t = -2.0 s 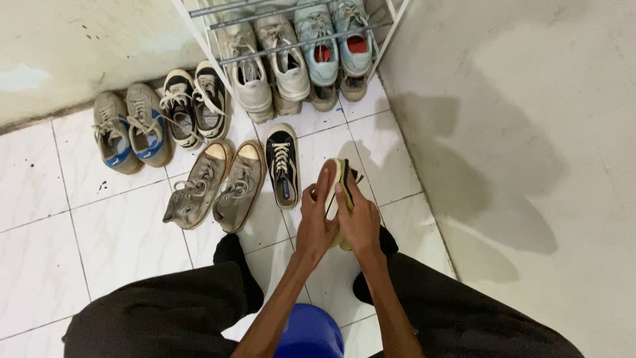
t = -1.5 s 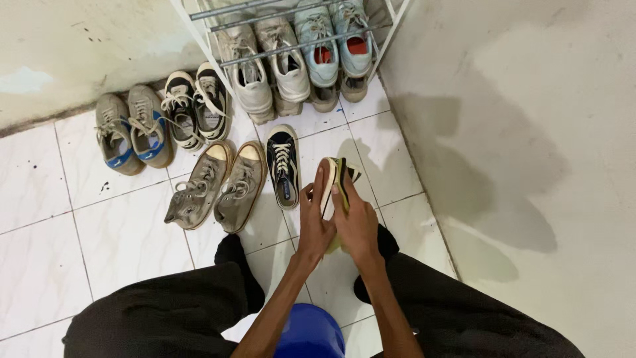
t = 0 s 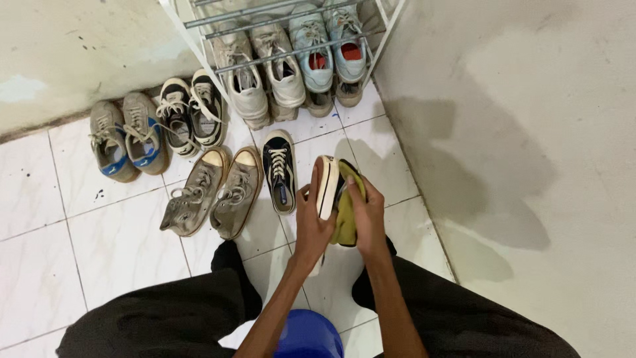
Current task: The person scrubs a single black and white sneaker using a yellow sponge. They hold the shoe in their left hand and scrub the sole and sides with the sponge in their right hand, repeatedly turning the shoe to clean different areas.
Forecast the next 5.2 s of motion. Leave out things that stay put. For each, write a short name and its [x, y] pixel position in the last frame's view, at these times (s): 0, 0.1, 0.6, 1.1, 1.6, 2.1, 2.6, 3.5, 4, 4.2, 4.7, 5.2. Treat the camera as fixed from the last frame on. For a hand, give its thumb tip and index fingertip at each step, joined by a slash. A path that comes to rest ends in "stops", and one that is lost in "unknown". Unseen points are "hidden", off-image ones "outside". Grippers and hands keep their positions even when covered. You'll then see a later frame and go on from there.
yellow sponge with dark backing: [346, 206] [351, 209] [363, 204] [362, 206] [353, 202] [340, 191] [337, 213] [342, 193] [340, 205] [338, 204] [342, 200] [348, 193]
left hand: [336, 215]/[316, 165] [336, 209]/[312, 163] [335, 202]/[310, 160] [329, 200]/[305, 157] [329, 200]/[302, 158] [334, 201]/[311, 157] [329, 207]/[310, 165] [334, 215]/[318, 169] [330, 213]/[312, 163] [333, 202]/[309, 160] [332, 209]/[311, 162] [341, 211]/[318, 164]
right hand: [351, 177]/[343, 172] [360, 182]/[346, 178] [386, 176]/[369, 170] [388, 174]/[381, 178] [364, 190]/[363, 166] [336, 190]/[338, 172] [341, 188]/[339, 168] [343, 190]/[343, 174] [341, 190]/[342, 176] [340, 193]/[342, 178] [343, 187]/[342, 177] [346, 183]/[344, 174]

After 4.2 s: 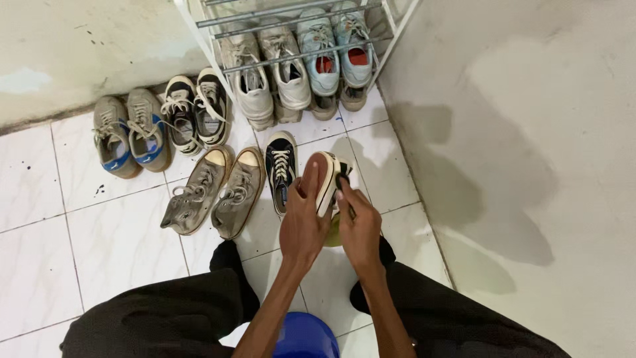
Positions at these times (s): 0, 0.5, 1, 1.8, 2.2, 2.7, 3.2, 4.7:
yellow sponge with dark backing: [340, 205] [344, 201] [350, 194] [344, 192] [346, 179] [340, 187] [337, 190] [340, 205]
left hand: [334, 203]/[312, 161] [333, 210]/[314, 163] [343, 212]/[320, 165] [339, 205]/[313, 161] [343, 218]/[327, 165] [329, 208]/[318, 159] [340, 203]/[319, 161] [320, 182]/[300, 154]
right hand: [342, 194]/[345, 180] [345, 189]/[344, 178] [348, 185]/[346, 175] [339, 187]/[339, 175] [339, 181]/[342, 162] [337, 188]/[338, 171] [333, 192]/[335, 173] [340, 203]/[340, 183]

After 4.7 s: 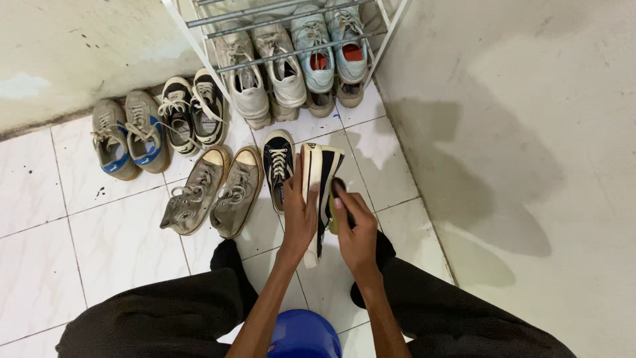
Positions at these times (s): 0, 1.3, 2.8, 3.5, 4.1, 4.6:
yellow sponge with dark backing: [338, 204] [324, 200] [343, 212] [340, 219] [332, 172] [332, 241]
right hand: [337, 202]/[337, 182] [315, 208]/[316, 187] [320, 205]/[322, 185] [317, 226]/[318, 203] [328, 183]/[330, 165] [326, 205]/[328, 184]

